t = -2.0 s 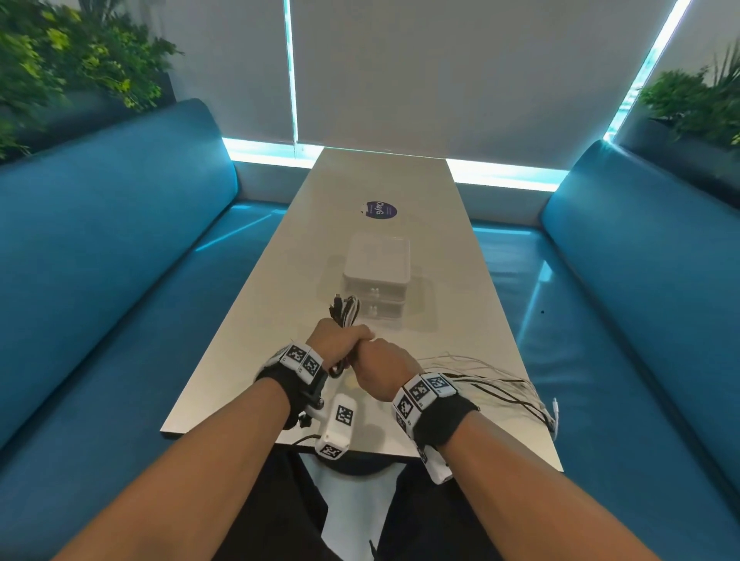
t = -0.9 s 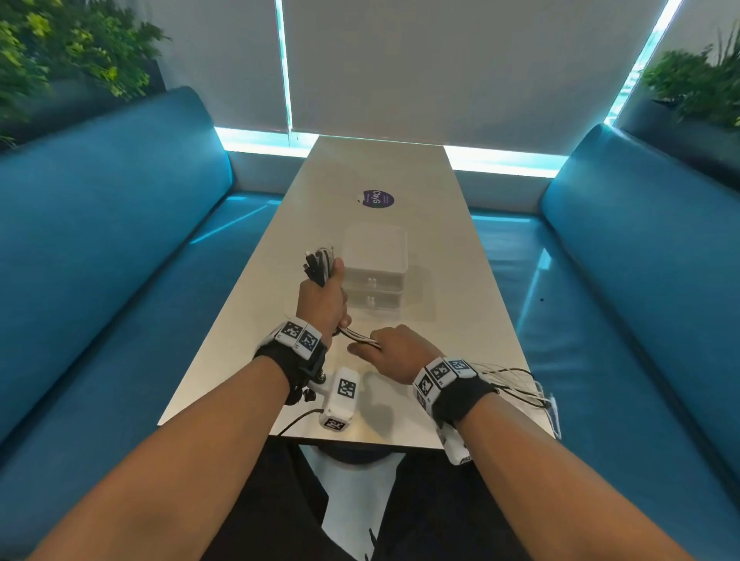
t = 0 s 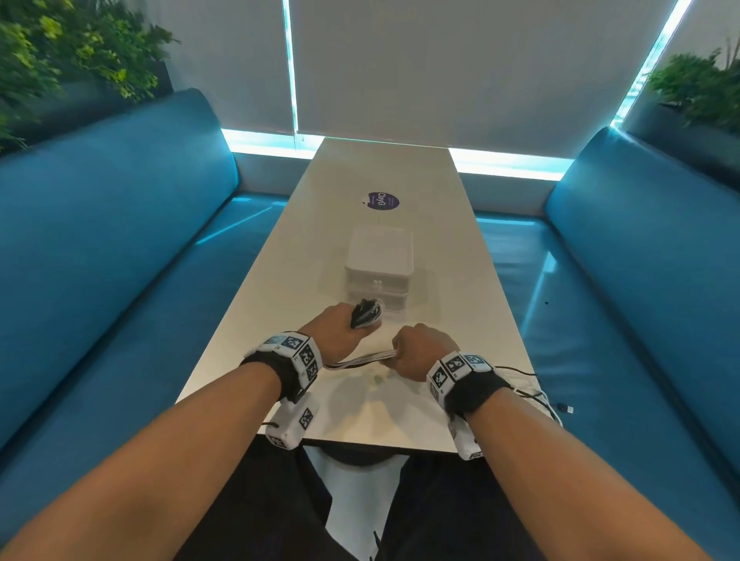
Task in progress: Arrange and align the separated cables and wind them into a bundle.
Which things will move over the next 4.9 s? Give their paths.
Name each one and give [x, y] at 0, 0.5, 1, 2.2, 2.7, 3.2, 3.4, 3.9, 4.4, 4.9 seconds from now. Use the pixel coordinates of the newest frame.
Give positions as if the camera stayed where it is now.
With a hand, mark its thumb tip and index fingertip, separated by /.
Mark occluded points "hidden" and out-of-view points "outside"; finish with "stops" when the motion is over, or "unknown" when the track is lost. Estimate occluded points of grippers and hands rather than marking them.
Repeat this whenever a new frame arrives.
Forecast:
black and white cable bundle: [364, 318] [365, 352] [356, 342] [346, 313] [349, 302] [352, 307] [354, 301] [328, 281] [329, 275] [349, 287]
left hand: [380, 319]/[364, 334] [357, 376]/[349, 366] [335, 349]/[347, 348] [353, 319]/[338, 337] [368, 316]/[355, 321] [393, 309]/[379, 324] [381, 297]/[374, 313] [347, 272]/[361, 304] [356, 270]/[354, 295] [362, 297]/[351, 309]
right hand: [383, 357]/[403, 357] [384, 361]/[407, 362] [400, 355]/[426, 359] [381, 335]/[392, 338] [374, 333]/[380, 338] [368, 349]/[359, 350] [361, 345]/[356, 313] [348, 345]/[351, 310] [363, 346]/[364, 349] [354, 364]/[364, 364]

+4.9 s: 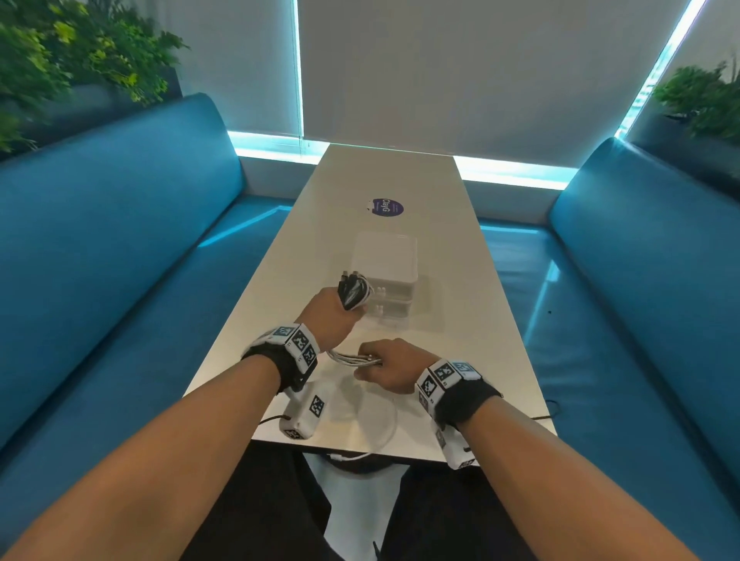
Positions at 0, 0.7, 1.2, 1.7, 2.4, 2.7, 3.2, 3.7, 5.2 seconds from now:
black and white cable bundle: [353, 294] [370, 337] [353, 344] [351, 344] [364, 322] [362, 307] [345, 284] [348, 303] [346, 282]
left hand: [365, 304]/[354, 316] [360, 374]/[360, 354] [338, 365]/[337, 349] [337, 355]/[333, 349] [353, 336]/[356, 333] [365, 326]/[362, 322] [361, 298]/[351, 308] [383, 313]/[363, 331] [372, 296]/[375, 311]
right hand: [356, 372]/[366, 371] [366, 377]/[363, 366] [391, 358]/[384, 356] [419, 356]/[397, 336] [369, 352]/[380, 343] [384, 334]/[381, 335] [395, 331]/[396, 339] [380, 319]/[382, 329] [367, 347]/[366, 349]

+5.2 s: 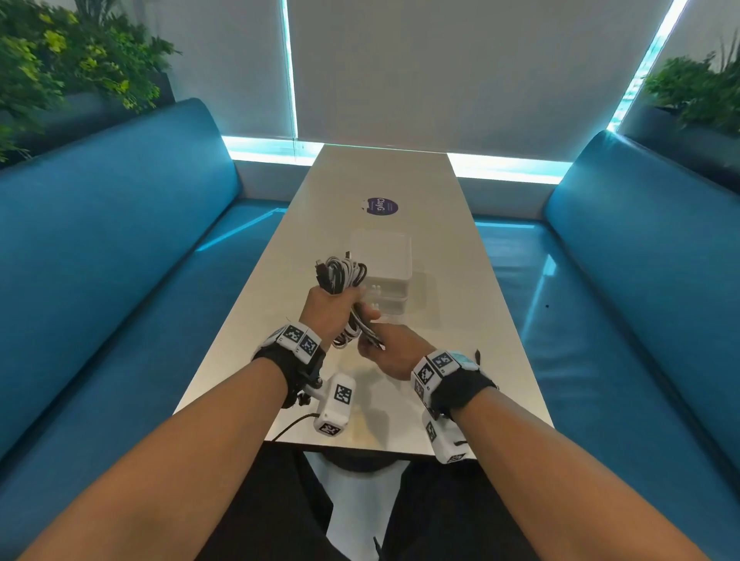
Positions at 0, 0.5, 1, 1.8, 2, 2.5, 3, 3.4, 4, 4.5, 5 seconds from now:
black and white cable bundle: [340, 281] [331, 281] [360, 310] [348, 313] [348, 307] [360, 315] [372, 350] [368, 360] [368, 337] [367, 337] [358, 366]
left hand: [366, 294]/[369, 309] [347, 303]/[344, 305] [375, 329]/[371, 327] [343, 337]/[346, 329] [350, 329]/[350, 332] [374, 342]/[374, 335] [353, 347]/[359, 337] [366, 365]/[367, 361] [364, 358]/[366, 349] [363, 344]/[365, 343] [348, 332]/[345, 334]
right hand: [363, 344]/[362, 347] [361, 363]/[370, 358] [372, 344]/[382, 346] [384, 334]/[385, 338] [380, 327]/[387, 345] [379, 320]/[376, 335] [353, 320]/[362, 303] [368, 384]/[364, 320] [367, 360]/[375, 347] [356, 375]/[369, 321] [339, 378]/[347, 299]

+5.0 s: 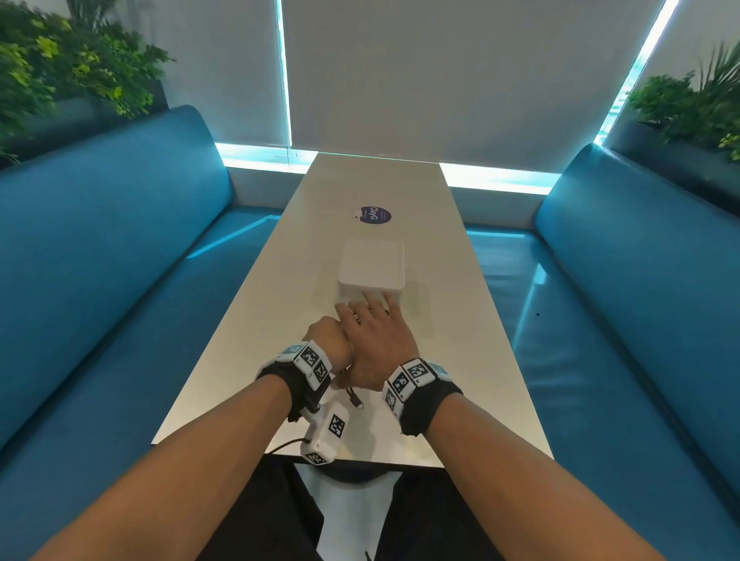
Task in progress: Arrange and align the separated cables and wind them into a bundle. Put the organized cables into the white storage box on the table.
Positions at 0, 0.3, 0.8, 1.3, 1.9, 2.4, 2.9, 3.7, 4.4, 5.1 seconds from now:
black and white cable bundle: [350, 376] [357, 373] [356, 379] [355, 371] [365, 363] [369, 353] [371, 339] [374, 318] [378, 282] [376, 291]
clear plastic drawer: [368, 312] [368, 312] [368, 312] [368, 312] [368, 312] [368, 312] [368, 312] [369, 304] [370, 297] [369, 334]
left hand: [340, 341]/[337, 344] [349, 376]/[343, 380] [356, 391]/[349, 397] [346, 384]/[345, 374] [351, 365]/[361, 344] [348, 344]/[356, 340] [347, 344]/[348, 340] [361, 336]/[362, 316] [371, 323]/[361, 341] [371, 346]/[369, 364]
right hand: [332, 388]/[340, 308] [357, 390]/[357, 352] [354, 392]/[360, 365] [350, 381]/[363, 362] [355, 394]/[359, 362] [365, 372]/[374, 370] [356, 364]/[363, 361] [381, 335]/[386, 328] [381, 301]/[389, 297] [380, 313]/[386, 306]

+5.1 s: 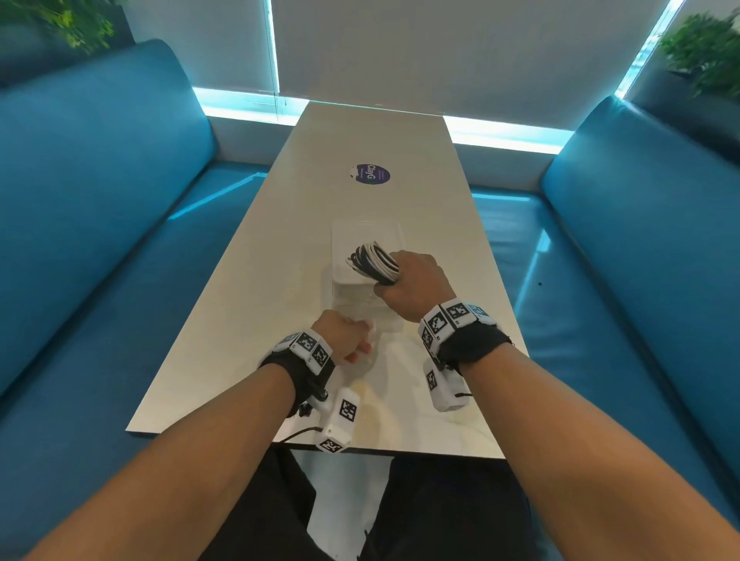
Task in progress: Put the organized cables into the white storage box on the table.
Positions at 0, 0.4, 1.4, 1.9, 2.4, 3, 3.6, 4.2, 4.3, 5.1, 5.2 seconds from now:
black and white cable bundle: [375, 264] [373, 264] [363, 321] [359, 316] [352, 315] [358, 316] [358, 313] [368, 326] stops
clear plastic drawer: [369, 333] [366, 349] stops
left hand: [369, 323]/[366, 342] [343, 306]/[326, 319] [354, 322]/[354, 261] [345, 325]/[354, 262] [350, 329]/[355, 264] [352, 325]/[352, 260] [352, 326]/[351, 260] [351, 321]/[352, 260] [348, 319]/[352, 260] [343, 292]/[352, 262] [346, 288]/[354, 262]
right hand: [378, 289]/[385, 280] [376, 287]/[385, 277] [369, 347]/[387, 328] [375, 327]/[374, 324] [358, 319]/[371, 316] [352, 339]/[377, 293] [360, 325]/[378, 308] [383, 316]/[395, 299] [379, 320]/[392, 307] [362, 322]/[384, 329] [371, 316]/[385, 333]

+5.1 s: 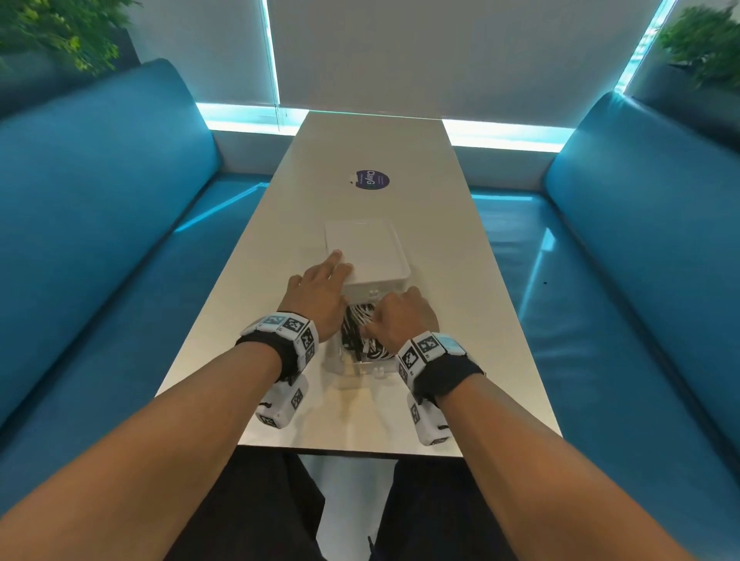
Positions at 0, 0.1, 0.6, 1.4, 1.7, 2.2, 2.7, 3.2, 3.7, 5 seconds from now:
white storage box: [367, 259] [368, 259] [366, 259] [369, 262] [369, 263] [368, 263] [369, 266] [368, 267] [372, 267] [379, 271]
clear plastic drawer: [369, 353] [369, 353] [369, 353] [371, 348] [366, 337] [365, 327] [363, 326] [366, 325] [367, 324] [373, 321]
right hand: [362, 327]/[383, 333] [370, 320]/[385, 336] [376, 315]/[387, 306] [382, 312]/[403, 346] [375, 301]/[412, 323] [381, 305]/[401, 322] [377, 317]/[413, 314] [397, 310]/[401, 315] [388, 317]/[402, 300] [385, 319]/[403, 307]

